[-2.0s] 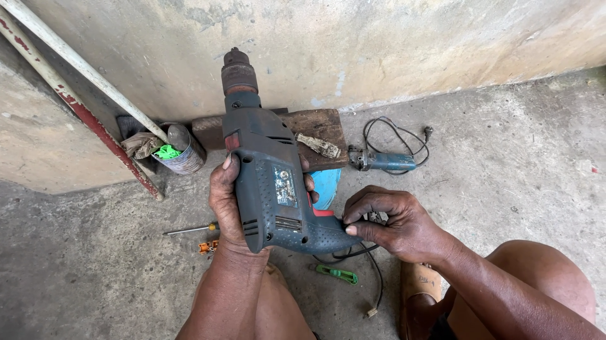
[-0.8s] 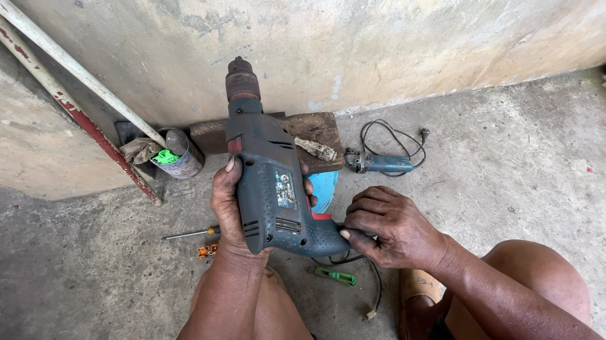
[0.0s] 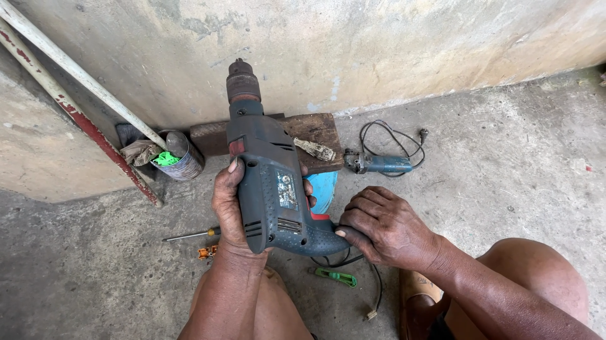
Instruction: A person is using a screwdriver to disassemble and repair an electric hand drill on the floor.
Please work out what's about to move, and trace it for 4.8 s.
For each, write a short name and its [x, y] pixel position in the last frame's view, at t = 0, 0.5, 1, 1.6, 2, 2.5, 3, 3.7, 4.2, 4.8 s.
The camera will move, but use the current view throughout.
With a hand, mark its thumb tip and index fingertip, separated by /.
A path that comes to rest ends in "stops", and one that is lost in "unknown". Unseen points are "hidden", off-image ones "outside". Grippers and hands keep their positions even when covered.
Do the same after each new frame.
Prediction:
dark blue electric hand drill: [272, 179] [270, 180] [274, 180] [271, 177] [272, 178] [269, 177] [281, 171] [248, 170] [225, 168] [227, 157]
screwdriver with dirty white handle: [304, 145] [304, 145] [304, 145] [304, 145] [304, 145] [304, 145] [304, 145] [304, 145] [312, 136] [428, 180]
left hand: [232, 163]/[278, 157] [234, 161]/[276, 156] [246, 162]/[271, 155] [237, 157]/[279, 153] [237, 160]/[278, 154] [234, 161]/[275, 154] [247, 163]/[290, 150] [206, 190]/[274, 143] [176, 190]/[236, 134] [182, 174]/[231, 131]
right hand: [340, 225]/[343, 221] [338, 226]/[340, 223] [338, 226]/[346, 223] [341, 230]/[340, 224] [342, 227]/[340, 225] [329, 261]/[334, 217] [315, 265]/[323, 219] [334, 157]/[337, 147] [331, 153]/[337, 141] [509, 166]/[490, 146]

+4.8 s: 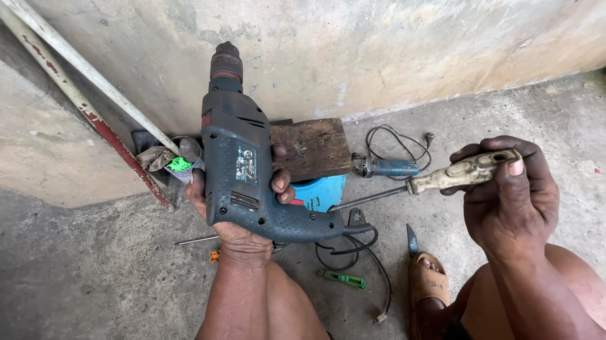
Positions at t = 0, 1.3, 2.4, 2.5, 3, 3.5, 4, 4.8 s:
dark blue electric hand drill: [237, 159] [251, 159] [256, 158] [258, 160] [258, 160] [255, 157] [254, 162] [250, 158]
screwdriver with dirty white handle: [431, 180] [426, 198] [411, 206] [411, 204] [411, 202] [410, 197] [404, 200] [409, 199]
left hand: [195, 174]/[241, 134] [209, 177]/[256, 132] [215, 175]/[265, 135] [217, 176]/[268, 137] [215, 176]/[265, 136] [214, 175]/[265, 137] [213, 180]/[263, 136] [207, 176]/[254, 132]
right hand: [511, 166]/[492, 147] [501, 192]/[484, 166] [441, 219]/[451, 155] [482, 213]/[449, 149] [455, 210]/[456, 127] [441, 199]/[443, 168] [425, 199]/[443, 165] [430, 202]/[452, 170]

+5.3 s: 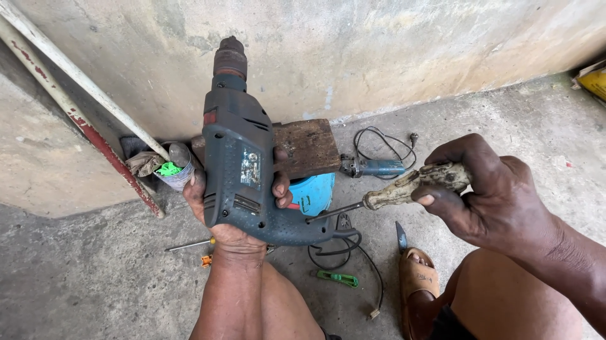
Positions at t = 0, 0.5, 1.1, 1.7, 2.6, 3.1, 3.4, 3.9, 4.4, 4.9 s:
dark blue electric hand drill: [239, 158] [243, 158] [253, 162] [250, 207] [261, 215] [252, 213] [229, 211] [207, 216] [208, 218] [201, 213]
screwdriver with dirty white handle: [394, 193] [393, 199] [400, 206] [387, 271] [374, 284] [370, 276] [414, 209] [327, 138] [310, 129] [330, 140]
left hand: [195, 177]/[245, 134] [200, 175]/[249, 133] [212, 175]/[266, 137] [208, 227]/[266, 181] [225, 228]/[274, 191] [213, 227]/[262, 187] [188, 232]/[238, 187] [166, 240]/[216, 189] [166, 245]/[217, 193] [159, 239]/[209, 187]
right hand: [418, 198]/[440, 161] [425, 206]/[443, 180] [434, 233]/[442, 177] [432, 290]/[425, 252] [393, 299]/[386, 277] [388, 291]/[375, 275] [408, 217]/[398, 206] [325, 147]/[331, 141] [316, 140]/[316, 129] [319, 154]/[320, 154]

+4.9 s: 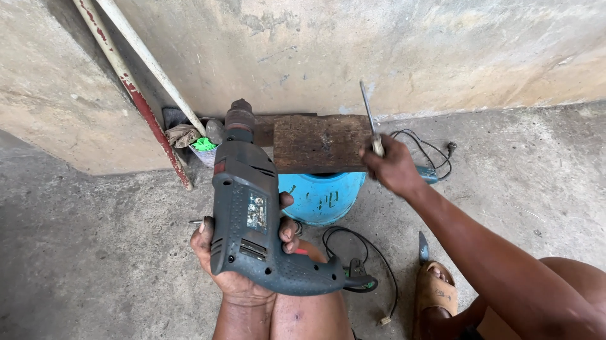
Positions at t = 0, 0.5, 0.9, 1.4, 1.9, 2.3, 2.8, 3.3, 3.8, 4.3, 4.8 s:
dark blue electric hand drill: [246, 203] [253, 198] [259, 201] [263, 201] [264, 202] [262, 204] [258, 207] [256, 213] [257, 223] [264, 220] [264, 220]
screwdriver with dirty white handle: [375, 139] [369, 250] [359, 262] [363, 254] [363, 257] [366, 251] [360, 291] [368, 296] [367, 293] [376, 292] [369, 310]
left hand: [204, 225]/[256, 176] [214, 220]/[266, 177] [221, 223]/[263, 177] [225, 222]/[268, 177] [224, 222]/[269, 177] [223, 228]/[268, 181] [216, 233]/[266, 178] [213, 240]/[264, 180] [213, 261]/[267, 186] [217, 254]/[270, 184] [221, 255]/[274, 185]
right hand: [362, 153]/[362, 152] [357, 277]/[355, 269] [356, 283]/[359, 279] [349, 277]/[350, 275] [348, 276]/[350, 276] [348, 271]/[352, 275] [347, 296]/[349, 279] [354, 302]/[352, 285] [355, 298]/[353, 288] [355, 292]/[362, 289] [356, 312]/[358, 300]

